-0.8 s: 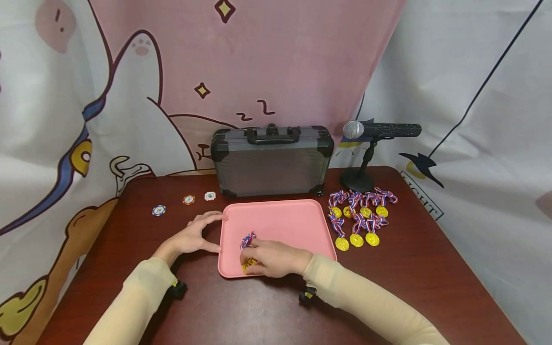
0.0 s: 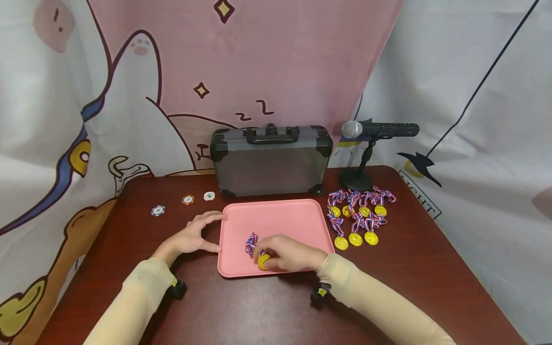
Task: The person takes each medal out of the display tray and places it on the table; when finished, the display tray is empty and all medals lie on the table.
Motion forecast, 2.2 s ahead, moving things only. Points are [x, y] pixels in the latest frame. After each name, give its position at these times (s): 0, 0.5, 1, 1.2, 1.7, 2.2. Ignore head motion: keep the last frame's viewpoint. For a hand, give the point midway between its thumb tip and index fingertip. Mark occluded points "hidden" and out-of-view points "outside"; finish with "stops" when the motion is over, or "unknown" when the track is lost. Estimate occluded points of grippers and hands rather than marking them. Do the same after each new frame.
gold medal with striped ribbon: [264, 261] [311, 233] [374, 212] [391, 216] [390, 233] [388, 234]
right hand: [264, 265] [310, 232] [375, 210] [392, 213] [391, 235] [392, 235]

